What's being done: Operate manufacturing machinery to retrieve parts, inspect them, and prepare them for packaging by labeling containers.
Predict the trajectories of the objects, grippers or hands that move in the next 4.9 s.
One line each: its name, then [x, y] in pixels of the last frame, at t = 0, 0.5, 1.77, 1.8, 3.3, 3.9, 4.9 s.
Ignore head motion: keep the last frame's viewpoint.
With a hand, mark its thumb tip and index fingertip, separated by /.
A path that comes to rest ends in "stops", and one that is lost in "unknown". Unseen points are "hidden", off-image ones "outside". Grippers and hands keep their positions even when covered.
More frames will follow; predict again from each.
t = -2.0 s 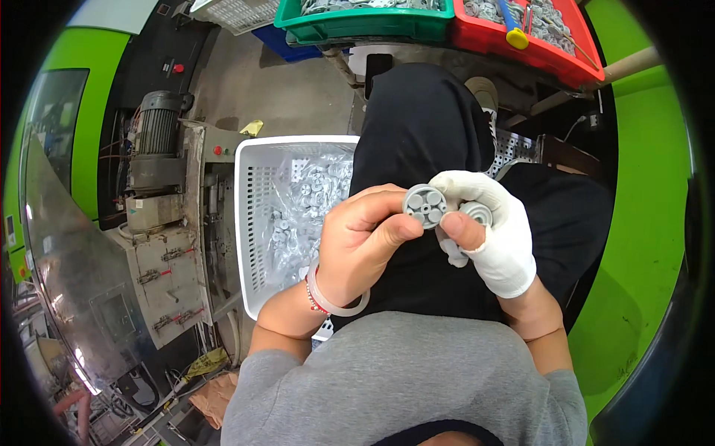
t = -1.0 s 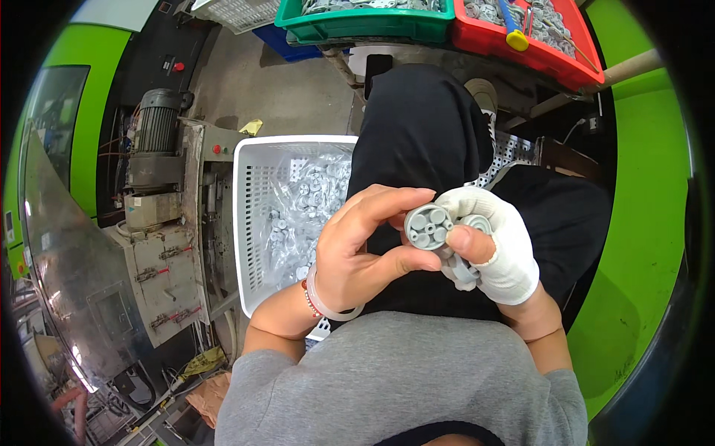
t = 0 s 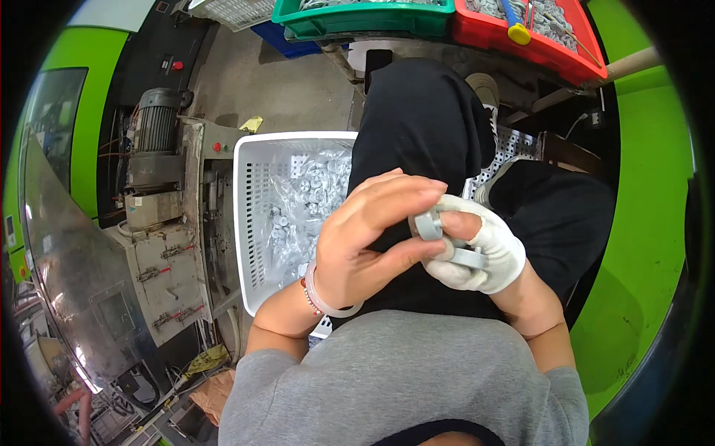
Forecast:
grey plastic wheel: [428, 224] [387, 177] hidden hidden hidden hidden hidden
grey plastic wheel: hidden [464, 219] [426, 224] [426, 224] [232, 244] hidden hidden
handful of grey plastic wheels: [467, 256] [471, 247] [457, 257] [457, 257] [461, 239] [352, 257] hidden
left hand: [434, 251]/[428, 177] [350, 182]/[393, 153] [431, 267]/[427, 199] [431, 267]/[428, 198] [223, 234]/[231, 232] [280, 237]/[292, 228] [344, 219]/[339, 209]
right hand: [455, 206]/[419, 229] [485, 171]/[432, 205] [437, 242]/[426, 215] [436, 241]/[427, 214] [461, 207]/[441, 213] [347, 260]/[338, 237] [486, 217]/[476, 205]

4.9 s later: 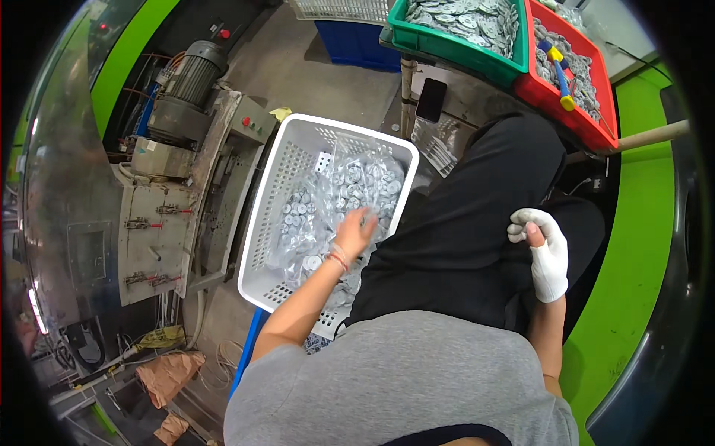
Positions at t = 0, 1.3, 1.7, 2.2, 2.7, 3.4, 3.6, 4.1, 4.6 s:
grey plastic wheel: hidden hidden hidden [393, 125] [393, 125] hidden hidden hidden [361, 65]
stack of white plastic baskets: [327, 217] [262, 205] [251, 201] [254, 206] [267, 215] stops
left hand: [371, 219]/[365, 210] [285, 262]/[278, 263] [263, 259]/[257, 260] [264, 267]/[256, 267] [370, 179]/[365, 170] [401, 135]/[401, 130] [400, 134]/[402, 132] [402, 136]/[403, 138] [372, 74]/[365, 83]
right hand: [530, 222]/[519, 215] [596, 174]/[578, 161] [537, 157]/[523, 153] [441, 31]/[437, 19] outside [496, 6]/outside [496, 7]/outside [498, 10]/outside [460, 8]/outside

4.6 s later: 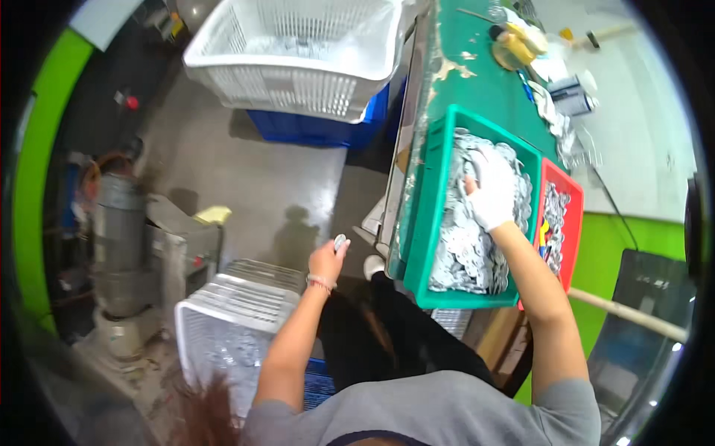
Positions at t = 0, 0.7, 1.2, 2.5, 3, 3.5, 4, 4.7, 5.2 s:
clear bag of grey wheels: [240, 351] [240, 351] [253, 346] [211, 408] [195, 408] outside outside [505, 61] [507, 68]
left hand: [349, 243]/[340, 248] [350, 363]/[339, 354] [269, 375]/[259, 382] outside unknown
right hand: [470, 179]/[478, 156] [528, 231]/[517, 219] [256, 355]/[243, 342] [185, 432]/[204, 425] unknown

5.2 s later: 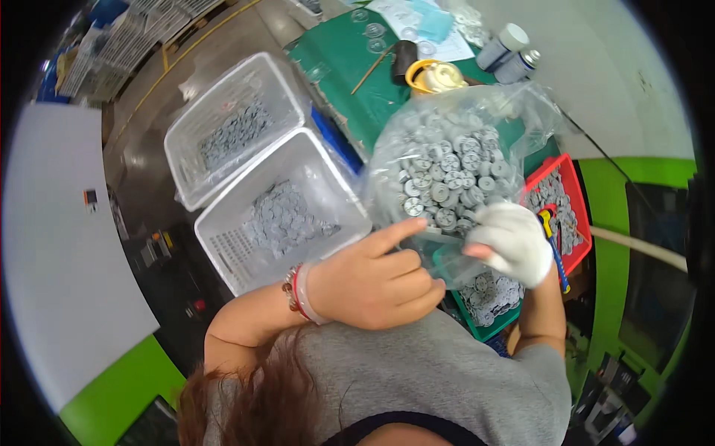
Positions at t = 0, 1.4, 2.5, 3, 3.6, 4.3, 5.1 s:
yellow paper sheet: hidden [328, 319] [254, 336] [251, 326] [338, 325] [407, 322] [444, 359]
left hand: [416, 286]/[428, 292] [338, 301]/[344, 305] [276, 346]/[275, 343] [286, 343]/[284, 338] [327, 281]/[339, 274] [358, 295]/[363, 286] [426, 320]/[427, 312]
right hand: [467, 257]/[476, 234] [323, 243]/[318, 238] [298, 278]/[294, 271] [267, 304]/[268, 290] [367, 302]/[370, 284] [406, 306]/[404, 297] [418, 341]/[436, 320]

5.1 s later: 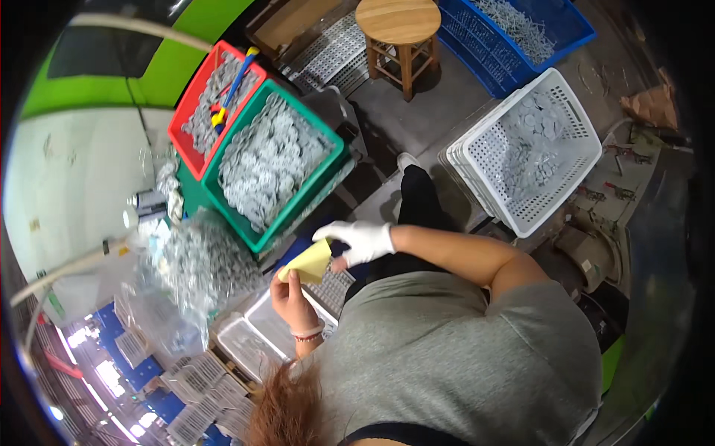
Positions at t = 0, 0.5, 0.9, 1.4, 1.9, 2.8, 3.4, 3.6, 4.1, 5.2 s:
yellow paper sheet: [307, 262] [337, 167] [304, 142] [292, 220] [316, 350] [326, 409] [368, 445] outside outside outside
left hand: [292, 271]/[289, 267] [309, 178]/[304, 175] [288, 164]/[293, 165] [286, 243]/[286, 239] [314, 369]/[316, 364] [326, 422]/[326, 416] outside outside outside outside
right hand: [333, 264]/[320, 235] [347, 154]/[350, 156] [325, 109]/[320, 106] [271, 196]/[267, 202] [291, 331]/[293, 334] [306, 411]/[309, 403] [346, 437]/[351, 443] outside outside outside/[262, 445]

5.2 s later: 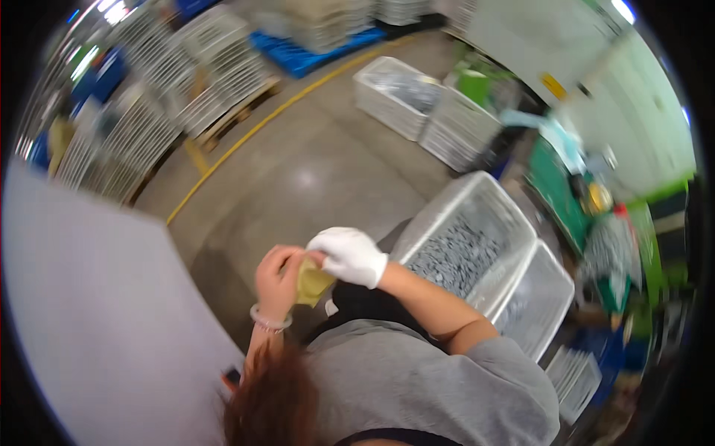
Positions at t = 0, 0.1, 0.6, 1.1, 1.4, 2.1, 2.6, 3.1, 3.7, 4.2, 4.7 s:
yellow paper sheet: [313, 282] [307, 243] [370, 112] [458, 76] [501, 103] [534, 167] [530, 167] [530, 167] [528, 168] [527, 161] [531, 159]
left hand: [299, 253]/[297, 254] [293, 217]/[292, 220] [367, 88]/[368, 95] [465, 68]/[466, 77] [513, 100]/[517, 107] [539, 168]/[546, 172] [533, 172]/[541, 181] [532, 172]/[542, 181] [531, 172]/[541, 181] [526, 174]/[537, 179] [526, 175]/[538, 179]
right hand: [316, 256]/[315, 250] [323, 225]/[321, 222] [387, 112]/[392, 97] [454, 85]/[472, 71] [510, 104]/[526, 109] [538, 192]/[535, 197] [541, 194]/[534, 200] [542, 194]/[535, 201] [539, 194]/[532, 201] [529, 198]/[522, 202] [519, 202]/[512, 204]

